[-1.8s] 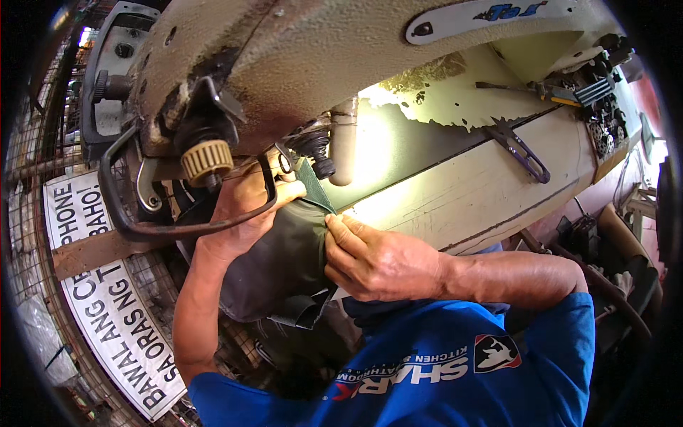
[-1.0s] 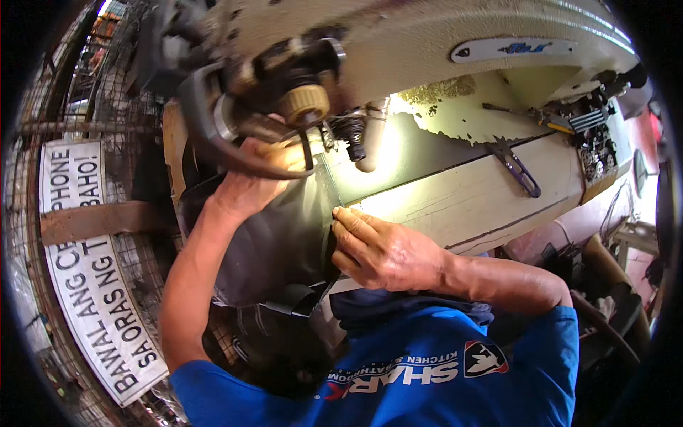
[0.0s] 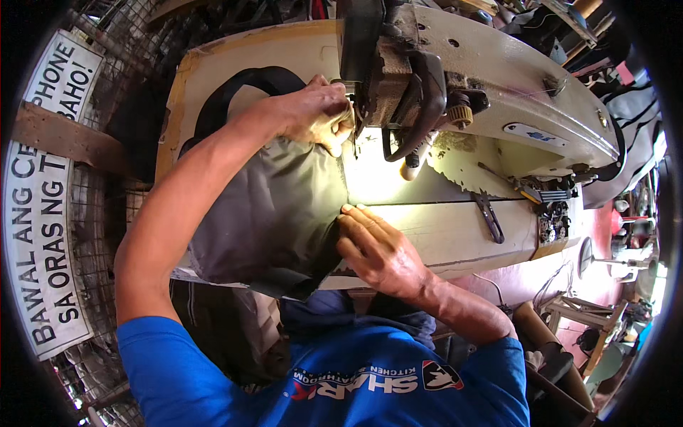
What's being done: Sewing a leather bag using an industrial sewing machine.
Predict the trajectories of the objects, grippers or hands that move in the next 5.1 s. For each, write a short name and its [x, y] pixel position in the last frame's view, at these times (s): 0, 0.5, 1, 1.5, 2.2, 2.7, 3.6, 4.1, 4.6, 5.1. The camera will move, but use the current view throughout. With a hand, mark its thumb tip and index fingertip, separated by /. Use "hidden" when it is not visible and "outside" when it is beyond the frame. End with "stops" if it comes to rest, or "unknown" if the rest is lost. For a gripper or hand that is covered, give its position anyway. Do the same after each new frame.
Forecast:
dark leather bag with gray lining and strap: [269, 203] [290, 174] [286, 175] [295, 163] [277, 152] [281, 151] [278, 148] [279, 135] [280, 133] [285, 121]
left hand: [337, 155]/[344, 134] [343, 126]/[351, 105] [323, 135]/[336, 103] [356, 110]/[370, 67] [307, 224]/[350, 183] [319, 205]/[350, 185] [332, 200]/[356, 181] [333, 181]/[360, 164] [327, 173]/[355, 165] [331, 163]/[357, 151]
right hand: [355, 253]/[349, 236] [362, 226]/[355, 206] [360, 224]/[354, 206] [363, 212]/[355, 197] [360, 271]/[350, 250] unknown

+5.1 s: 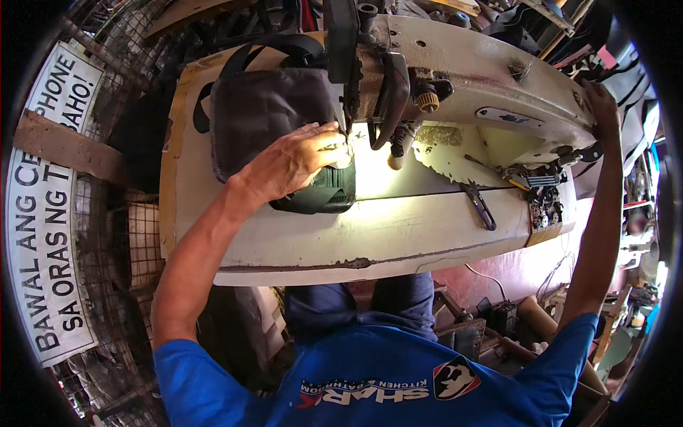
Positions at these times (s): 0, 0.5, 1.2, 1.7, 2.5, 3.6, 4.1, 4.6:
dark leather bag with gray lining and strap: [277, 128] [274, 130] [273, 136] [205, 166] [239, 199] [235, 215] [238, 222] [238, 221]
purple-handled thread snips: [479, 206] [479, 206] [479, 206] [479, 206] [357, 203] hidden [358, 218] [332, 226]
black sewing machine handwheel: [598, 120] [599, 130] [596, 126] [594, 130] stops
left hand: [322, 165]/[345, 152] [322, 167]/[344, 156] [355, 165]/[359, 114] [266, 172]/[277, 146] [318, 165]/[311, 156] [245, 139]/[248, 112] [326, 225]/[323, 215] [328, 211]/[314, 203]
right hand: [587, 79]/[588, 77] [531, 187]/[542, 171] [610, 112]/[610, 101] [585, 98]/[580, 85] [365, 206]/[359, 197] [273, 153]/[285, 158] [344, 222]/[349, 224] [325, 233]/[331, 218]

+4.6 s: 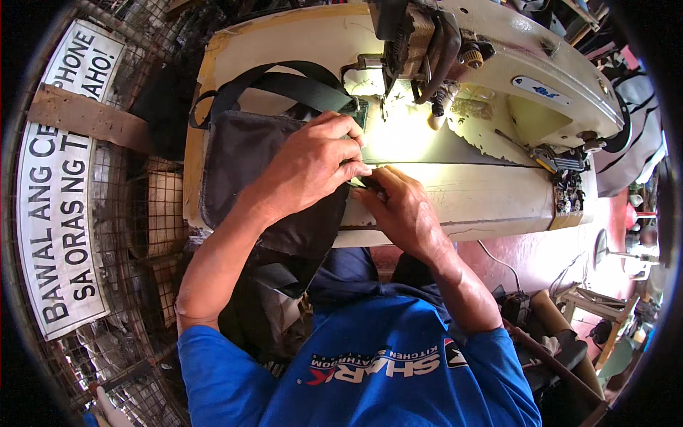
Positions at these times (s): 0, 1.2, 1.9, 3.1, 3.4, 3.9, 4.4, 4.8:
dark leather bag with gray lining and strap: [272, 176] [265, 197] [340, 206] [334, 224] [316, 206] [322, 203] [324, 207] [319, 203]
purple-handled thread snips: [371, 185] [501, 175] stops
left hand: [366, 172]/[352, 162] [292, 263]/[269, 231] [288, 169]/[266, 138] [224, 172]/[211, 120] [303, 207]/[314, 172] [258, 166]/[250, 151] [190, 92]/[223, 79] [221, 258]/[244, 203]
right hand: [359, 195]/[366, 181] [345, 203]/[321, 187] [415, 222]/[422, 220] [444, 237]/[451, 229] [358, 218]/[344, 198] [317, 215]/[296, 195] [313, 209]/[289, 191] [306, 182]/[290, 164]

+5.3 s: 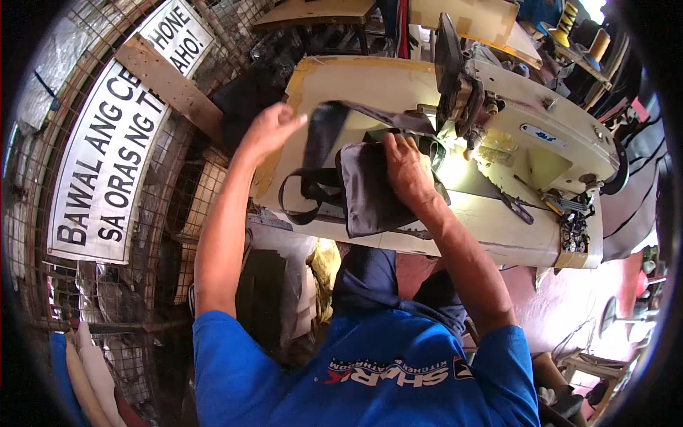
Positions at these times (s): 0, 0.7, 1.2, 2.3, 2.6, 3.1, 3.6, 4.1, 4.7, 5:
dark leather bag with gray lining and strap: [374, 181] [381, 179] [380, 172] [373, 170] [343, 188] [347, 191] [365, 191] [363, 195] [369, 196] [370, 201]
left hand: [302, 118]/[291, 119] [344, 148]/[356, 138] [320, 115]/[333, 103] [308, 132]/[316, 114] [328, 123]/[331, 115] [352, 138]/[353, 133] [368, 151]/[369, 133] [401, 156]/[392, 151] [408, 136]/[417, 127] [420, 143]/[422, 143]
right hand: [391, 155]/[389, 145] [398, 167]/[395, 151] [387, 174]/[382, 158] [416, 151]/[416, 134] [386, 182]/[381, 170] [386, 172]/[384, 162] [407, 168]/[408, 163] [418, 187]/[419, 189] stops

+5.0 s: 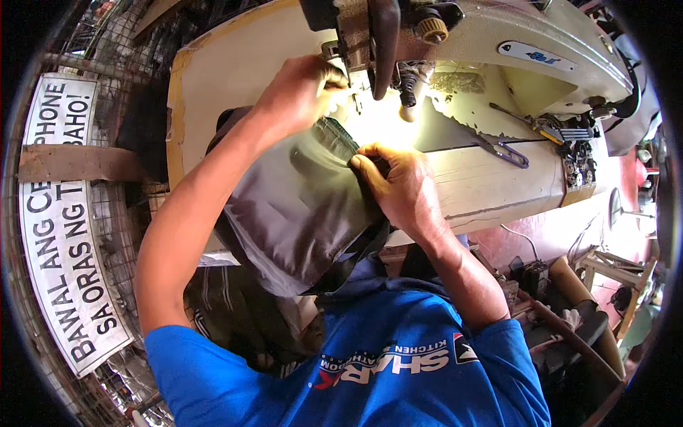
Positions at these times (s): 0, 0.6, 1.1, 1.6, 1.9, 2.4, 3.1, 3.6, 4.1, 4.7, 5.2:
dark leather bag with gray lining and strap: [299, 205] [300, 208] [295, 206] [293, 211] [295, 212] [290, 213] [295, 215] [295, 216] [297, 215] [296, 178] [303, 175]
left hand: [339, 100]/[343, 97] [325, 107]/[333, 104] [319, 96]/[324, 92] [327, 135]/[332, 124] [324, 145]/[329, 134] [323, 136]/[317, 128] [317, 151]/[325, 137] [319, 145]/[327, 131] [317, 136]/[316, 126] [346, 87]/[352, 80] [336, 83]/[349, 71]
right hand: [358, 161]/[363, 158] [355, 168]/[361, 168] [355, 168]/[359, 166] [358, 175]/[361, 168] [364, 188]/[363, 168] [362, 181]/[365, 171] [371, 196]/[373, 173] [370, 186]/[373, 170] [369, 181]/[371, 170] [371, 151]/[367, 146] [375, 149]/[375, 145]

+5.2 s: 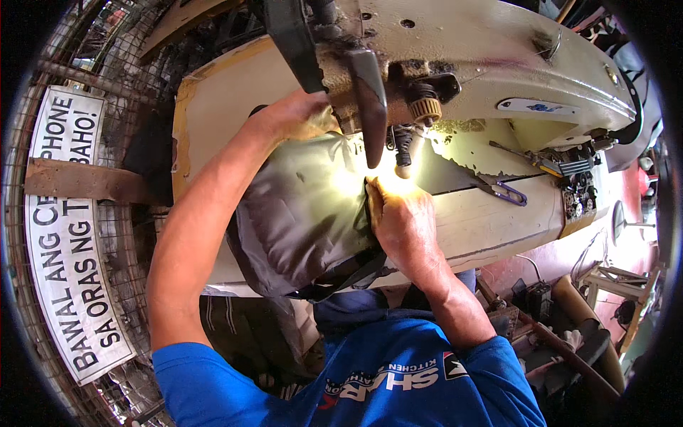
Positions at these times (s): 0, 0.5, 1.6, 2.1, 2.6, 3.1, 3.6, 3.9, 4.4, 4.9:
dark leather bag with gray lining and strap: [304, 213] [301, 199] [300, 187] [296, 189] [292, 171] [308, 176] [306, 180] [302, 179] [302, 177] [295, 179]
left hand: [337, 119]/[350, 107] [351, 102]/[361, 88] [353, 90]/[359, 68] [307, 99]/[309, 69] [316, 209]/[347, 187] [323, 198]/[357, 193] [335, 210]/[363, 199] [328, 208]/[358, 200] [353, 221]/[373, 199] [355, 220]/[369, 195]
right hand: [373, 190]/[374, 186] [372, 185]/[372, 181] [367, 178]/[371, 174] [383, 222]/[375, 204] [372, 273]/[359, 256] [381, 262]/[375, 241] [377, 266]/[371, 249] [377, 267]/[372, 251] [382, 270]/[374, 249] [386, 265]/[373, 245]

